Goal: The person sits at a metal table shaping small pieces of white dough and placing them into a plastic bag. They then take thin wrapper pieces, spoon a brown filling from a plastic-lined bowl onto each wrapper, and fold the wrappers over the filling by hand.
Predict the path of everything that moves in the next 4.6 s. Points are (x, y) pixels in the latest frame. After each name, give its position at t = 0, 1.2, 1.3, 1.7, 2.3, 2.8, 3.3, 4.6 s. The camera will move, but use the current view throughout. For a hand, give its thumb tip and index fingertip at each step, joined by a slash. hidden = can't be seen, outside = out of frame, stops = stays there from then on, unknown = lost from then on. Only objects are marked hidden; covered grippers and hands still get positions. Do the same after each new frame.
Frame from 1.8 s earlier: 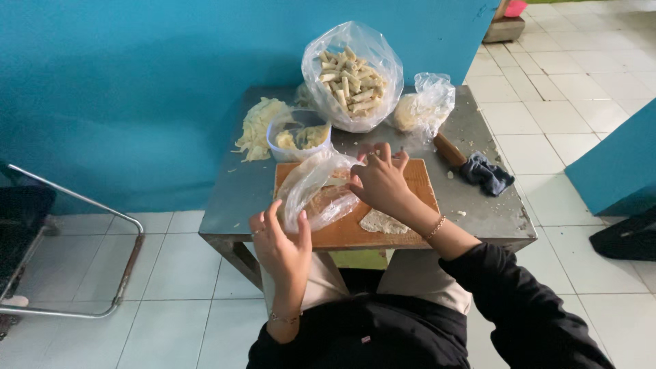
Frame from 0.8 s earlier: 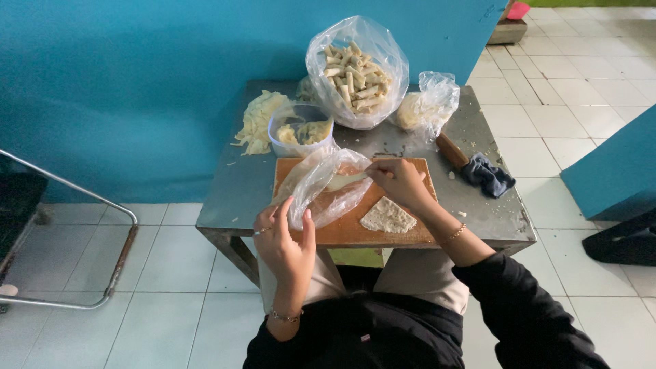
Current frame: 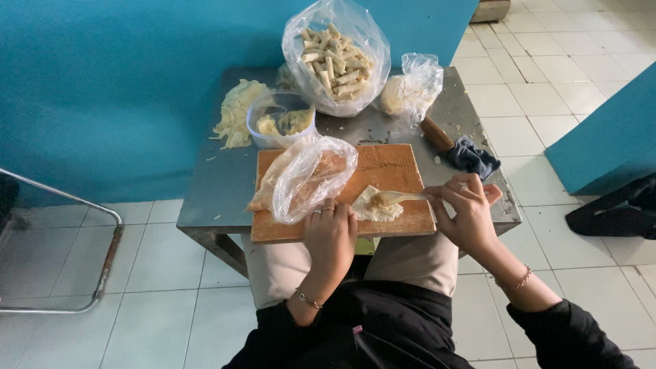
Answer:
white plastic spoon: (398, 197) (326, 171) stops
left hand: (354, 213)/(347, 211) (351, 215)/(342, 209) (352, 214)/(344, 208) (365, 212)/(359, 212) (375, 208)/(370, 206) (373, 215)/(374, 208) (369, 219)/(373, 208) (363, 199)/(368, 195)
right hand: (432, 200)/(428, 191) (346, 173)/(339, 158) (363, 173)/(357, 159) (395, 219)/(408, 208) (394, 213)/(400, 207) (387, 210)/(395, 185) (381, 210)/(392, 179) (380, 205)/(382, 200)

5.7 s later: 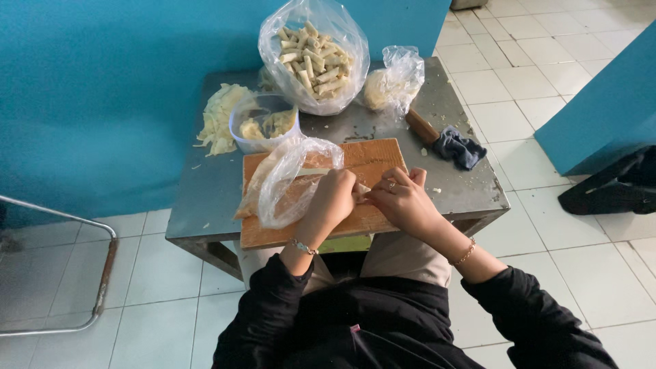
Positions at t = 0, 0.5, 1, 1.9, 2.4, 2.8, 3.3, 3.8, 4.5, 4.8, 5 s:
thin dough wrapper: (362, 192) (364, 191) (362, 186) (357, 170) hidden hidden hidden hidden hidden hidden hidden
clear plastic bag of wrappers: (395, 84) (395, 84) (395, 84) (395, 84) (395, 84) (395, 84) (395, 84) (387, 85) (381, 93) (386, 83) (394, 69)
left hand: (362, 194)/(355, 189) (351, 201)/(356, 197) (350, 196)/(355, 194) (351, 204)/(350, 181) (293, 195)/(293, 184) (273, 214)/(262, 191) (249, 205)/(248, 204) (272, 207)/(248, 188) (272, 211)/(256, 195) (275, 212)/(259, 195) (282, 215)/(266, 196)
right hand: (371, 203)/(368, 195) (370, 203)/(369, 193) (376, 196)/(366, 189) (360, 178)/(359, 169) (327, 73)/(325, 33) (395, 110)/(390, 104) (344, 167)/(338, 146) (392, 92)/(398, 75) (402, 19)/(409, 18) outside outside

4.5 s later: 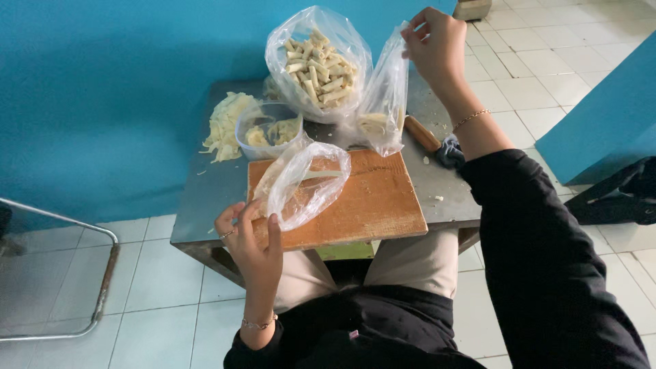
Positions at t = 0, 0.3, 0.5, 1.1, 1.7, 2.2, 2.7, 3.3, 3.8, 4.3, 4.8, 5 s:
clear plastic bag of wrappers: (384, 103) (389, 93) (397, 79) (392, 98) (397, 89) (412, 93) (405, 89) (403, 91) (411, 86) (413, 91) stops
small stack of dough wrappers: hidden hidden hidden hidden hidden hidden hidden hidden hidden (358, 221) (352, 230) (348, 237)
left hand: (276, 217)/(260, 201) (279, 219)/(263, 201) (285, 221)/(270, 202) (318, 220)/(314, 205) (351, 210)/(352, 194) (347, 213)/(347, 198) (338, 215)/(338, 201) (310, 234)/(309, 222) (321, 235)/(320, 223) (357, 244)/(363, 246) (349, 251)/(348, 246) (357, 259)/(347, 249)
right hand: (405, 32)/(412, 31) (418, 13)/(423, 7) outside (412, 151)/(417, 113) (424, 71)/(418, 58) (455, 129)/(450, 124) (420, 110)/(413, 104) (398, 109)/(410, 104) (404, 80)/(412, 79) (369, 230)/(388, 203) (355, 257)/(360, 242) (364, 259)/(361, 247)

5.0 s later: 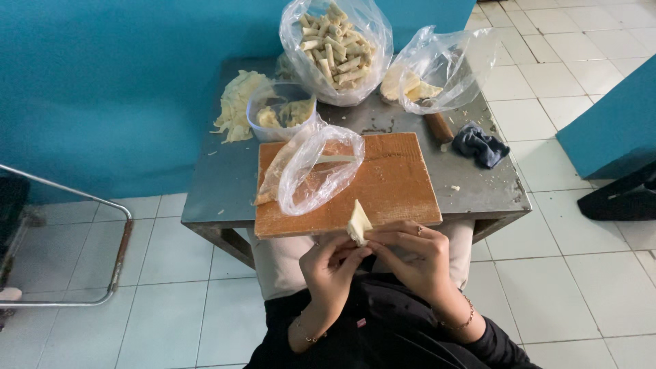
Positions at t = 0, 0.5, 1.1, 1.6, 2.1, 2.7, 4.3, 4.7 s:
thin dough wrapper: hidden hidden (381, 212) (370, 184) (374, 188) stops
small stack of dough wrappers: (359, 223) (364, 226) (354, 236) (341, 228) (413, 150) (426, 97) stops
left hand: (366, 246)/(357, 236) (364, 248)/(361, 237) (345, 236)/(347, 233) (330, 229)/(329, 218) (359, 218)/(353, 203) (295, 208)/(271, 188) (519, 363)/(510, 361) (515, 366)/(507, 366)
right hand: (373, 246)/(371, 234) (375, 243)/(375, 237) (401, 193)/(391, 195) (380, 202)/(376, 194) (420, 140)/(421, 122) (376, 136)/(365, 123) (306, 105)/(298, 90) (322, 120)/(304, 102)

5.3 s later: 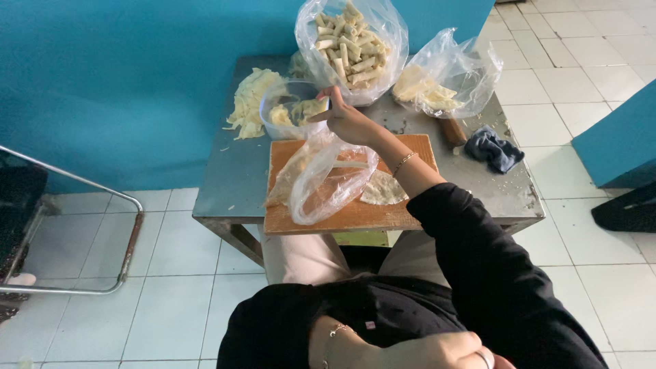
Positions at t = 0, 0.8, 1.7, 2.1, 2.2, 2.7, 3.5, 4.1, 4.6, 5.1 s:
left hand: (486, 367)/(476, 366) (387, 230)/(375, 195) (399, 231)/(384, 195) (396, 231)/(383, 196) (397, 231)/(384, 195) (397, 232)/(385, 195) (312, 205)/(294, 192) (298, 200)/(288, 192) stops
right hand: (333, 120)/(322, 98) (406, 191)/(388, 171) (411, 192)/(397, 178) (399, 198)/(381, 182) (406, 195)/(389, 180) (411, 194)/(389, 177) (358, 171)/(368, 166) (347, 163)/(352, 162) (355, 166)/(361, 164) (357, 168)/(360, 164)

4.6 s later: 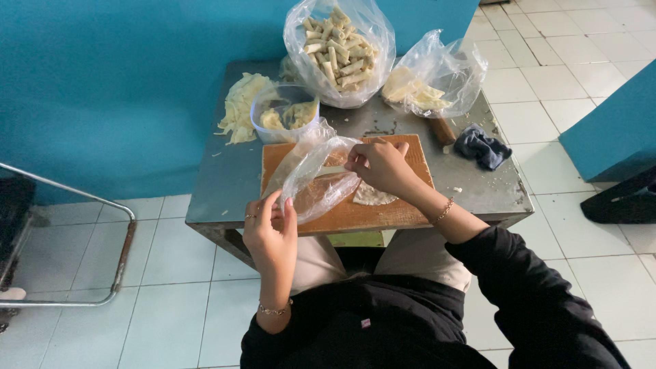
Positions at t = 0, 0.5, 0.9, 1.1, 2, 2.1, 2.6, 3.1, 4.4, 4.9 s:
white plastic spoon: (329, 171) (330, 171) (331, 170) (342, 161) (334, 170) (342, 168) (402, 176) (398, 183) (336, 163) (336, 163)
thin dough wrapper: (374, 195) (374, 195) (374, 195) (374, 195) (374, 195) (374, 195) (374, 195) (374, 195) (382, 187) (387, 187)
left hand: (290, 202)/(280, 192) (293, 203)/(283, 193) (294, 202)/(284, 192) (295, 203)/(284, 192) (296, 203)/(285, 190) (298, 204)/(287, 191) (353, 214)/(348, 203) (345, 212)/(340, 207) (360, 207)/(353, 184) (368, 197)/(370, 171)
right hand: (348, 167)/(354, 165) (349, 169)/(353, 166) (352, 167)/(355, 166) (361, 160)/(365, 158) (357, 168)/(359, 166) (368, 167)/(371, 163) (437, 178)/(438, 173) (447, 193)/(432, 185) (390, 191)/(403, 184) (384, 188)/(395, 159)

